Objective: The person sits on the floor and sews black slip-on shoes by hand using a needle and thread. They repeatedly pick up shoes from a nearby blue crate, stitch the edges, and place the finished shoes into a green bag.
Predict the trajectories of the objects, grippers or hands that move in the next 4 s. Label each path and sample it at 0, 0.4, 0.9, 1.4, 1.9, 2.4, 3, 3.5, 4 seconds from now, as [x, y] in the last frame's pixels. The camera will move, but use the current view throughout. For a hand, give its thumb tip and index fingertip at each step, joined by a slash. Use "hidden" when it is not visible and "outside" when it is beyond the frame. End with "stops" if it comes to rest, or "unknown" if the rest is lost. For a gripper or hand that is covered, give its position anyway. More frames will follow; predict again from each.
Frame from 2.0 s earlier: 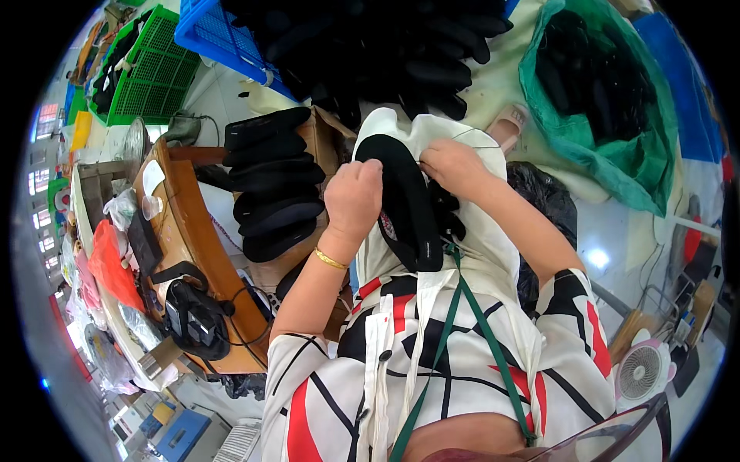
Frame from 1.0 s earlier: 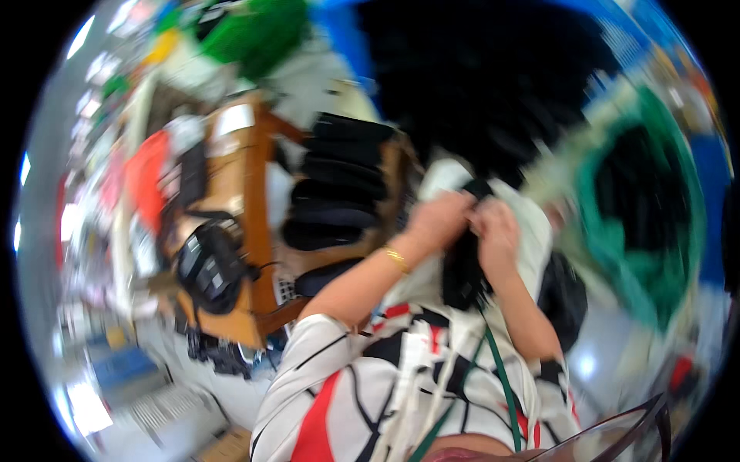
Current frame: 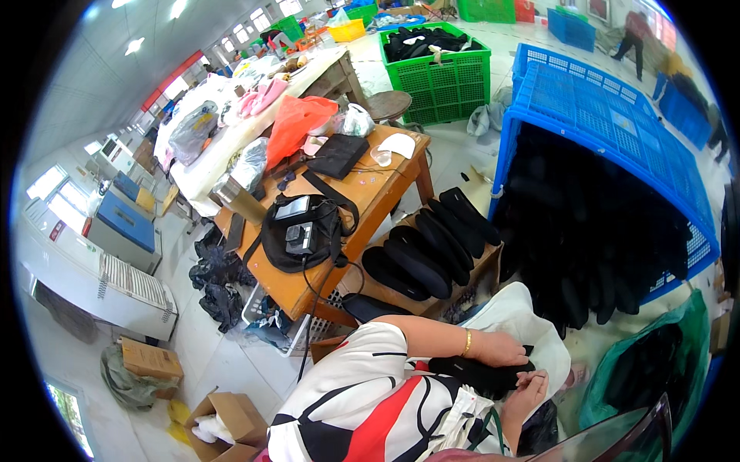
black slip-on shoe: [480, 373] [484, 371] [486, 375] [484, 375] [482, 379] [475, 370] [473, 369] [474, 372] [495, 375]
left hand: [511, 366]/[516, 362] [508, 366]/[510, 362] [506, 369]/[511, 365] [505, 368]/[512, 365] [503, 366]/[507, 364] [505, 363]/[517, 359] [502, 360]/[515, 355] [499, 360]/[513, 358] [506, 357]/[528, 347]
right hand: [540, 372]/[529, 379] [530, 369]/[519, 377] [528, 370]/[518, 378] [528, 370]/[516, 377] [525, 370]/[514, 377] [521, 371]/[510, 375] [521, 368]/[510, 371] [519, 371]/[510, 376] [540, 379]/[543, 378]

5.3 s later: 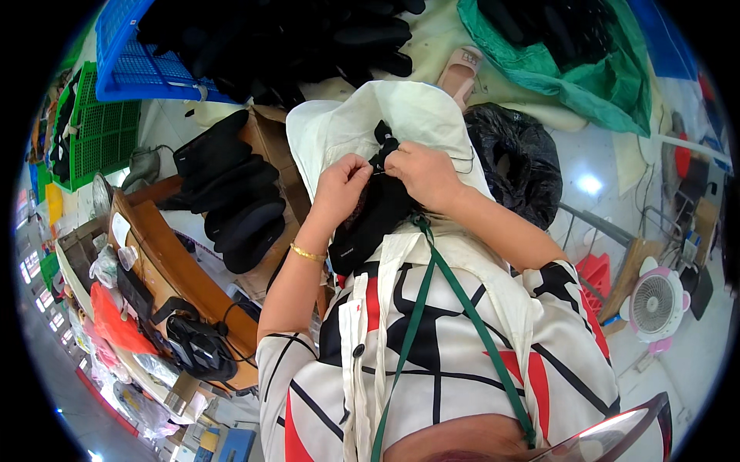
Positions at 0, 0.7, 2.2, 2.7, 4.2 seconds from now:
black slip-on shoe: [372, 219] [381, 205] [382, 203] [380, 210] [388, 200]
needle with black thread: [385, 165] [500, 153] [516, 150] [412, 189] [610, 133]
left hand: [371, 171]/[368, 173] [369, 173]/[370, 176] [379, 169]/[369, 161] [400, 181]/[397, 187] [379, 175]/[380, 178]
right hand: [393, 172]/[395, 170] [510, 142]/[509, 144] [523, 149]/[521, 140] [411, 208]/[417, 203] [624, 130]/[623, 133]

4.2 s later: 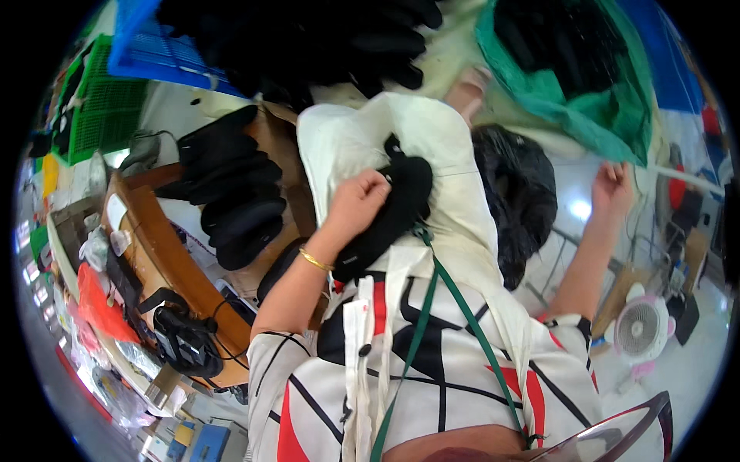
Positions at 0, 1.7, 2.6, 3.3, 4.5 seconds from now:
black slip-on shoe: [391, 214] [401, 212] [383, 217] [377, 217] [373, 223]
needle with black thread: [610, 167] hidden hidden [424, 150] [391, 178]
small scissors on green strap: [421, 232] hidden [412, 239] [402, 190] hidden
left hand: [386, 188]/[386, 192] [408, 180]/[403, 178] [390, 172]/[384, 174] [380, 168]/[380, 168] [379, 169]/[378, 169]
right hand: [624, 165]/[622, 168] [657, 137]/[658, 143] [393, 230]/[423, 220] [404, 197]/[416, 190] [393, 202]/[406, 193]

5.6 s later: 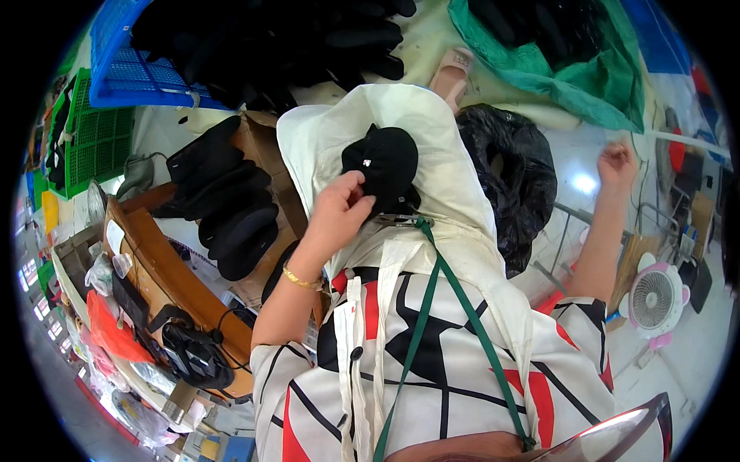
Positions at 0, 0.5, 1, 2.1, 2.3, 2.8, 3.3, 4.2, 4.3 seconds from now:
black slip-on shoe: [383, 170] [345, 176] [339, 173] [414, 101] [405, 114] [379, 153] hidden hidden hidden
needle with black thread: [613, 148] [455, 118] [380, 165] hidden hidden hidden hidden [592, 159] [592, 156]
left hand: [370, 200]/[365, 190] [380, 209]/[356, 198] [374, 205]/[362, 200] [345, 154]/[328, 150] [336, 157]/[323, 159] [339, 199]/[327, 183] [341, 202]/[330, 180] [340, 171]/[338, 178] [345, 166]/[341, 171]
right hand: [620, 141]/[619, 132] [468, 129]/[468, 117] [380, 175]/[397, 178] [459, 131]/[447, 128] [455, 137]/[443, 137] [425, 152]/[413, 169] [451, 91]/[443, 98] [599, 152]/[596, 155] [595, 151]/[592, 154]

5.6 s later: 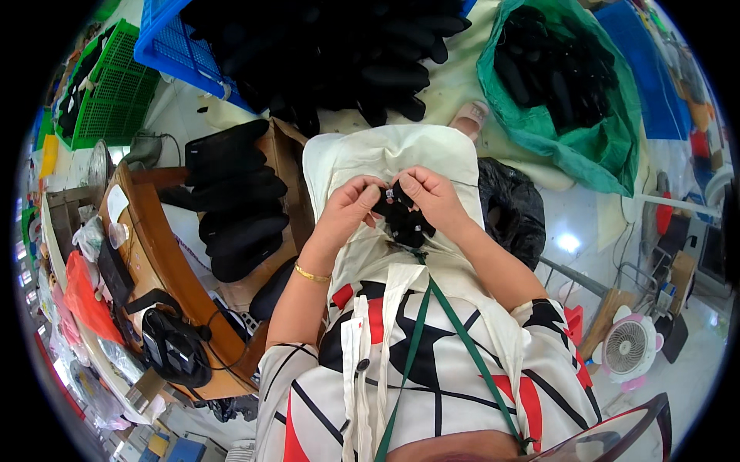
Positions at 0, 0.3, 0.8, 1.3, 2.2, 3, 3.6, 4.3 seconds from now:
needle with black thread: [401, 177] [392, 190] [392, 191] [402, 214] [398, 236] [402, 246] [404, 248] [400, 215]
small black bow with bead: [388, 198] [380, 208] [376, 226] [385, 231] [400, 248] [404, 253] [406, 256] [387, 235]
left hand: [378, 190]/[383, 186] [387, 214]/[386, 209] [380, 219]/[387, 218] [383, 237]/[386, 222] [387, 250]/[392, 237] [393, 257]/[396, 244] [397, 262]/[398, 250] [394, 242]/[390, 231]
right hand: [401, 179]/[393, 186] [394, 198]/[398, 191] [393, 201]/[396, 196] [413, 213]/[409, 211] [414, 239]/[406, 239] [409, 248]/[410, 248] [413, 249]/[406, 252] [407, 224]/[401, 211]

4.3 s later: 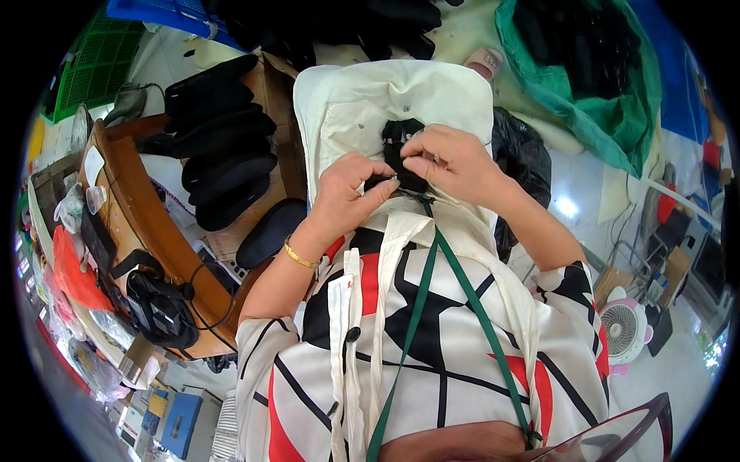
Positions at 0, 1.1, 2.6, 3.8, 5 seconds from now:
black slip-on shoe: [269, 233] [269, 233] [356, 177] [342, 148] [342, 150]
needle with black thread: [404, 159] [549, 115] [437, 137] [362, 148] [370, 155]
small black bow with bead: [386, 180] [373, 165] hidden hidden hidden
left hand: [394, 189]/[391, 176] [380, 168]/[374, 162] [371, 204]/[354, 197] [346, 148]/[347, 157] [350, 151]/[345, 155]
right hand: [411, 170]/[405, 155] [572, 115]/[572, 111] [438, 148]/[434, 149] [374, 155]/[374, 153] [379, 164]/[377, 160]

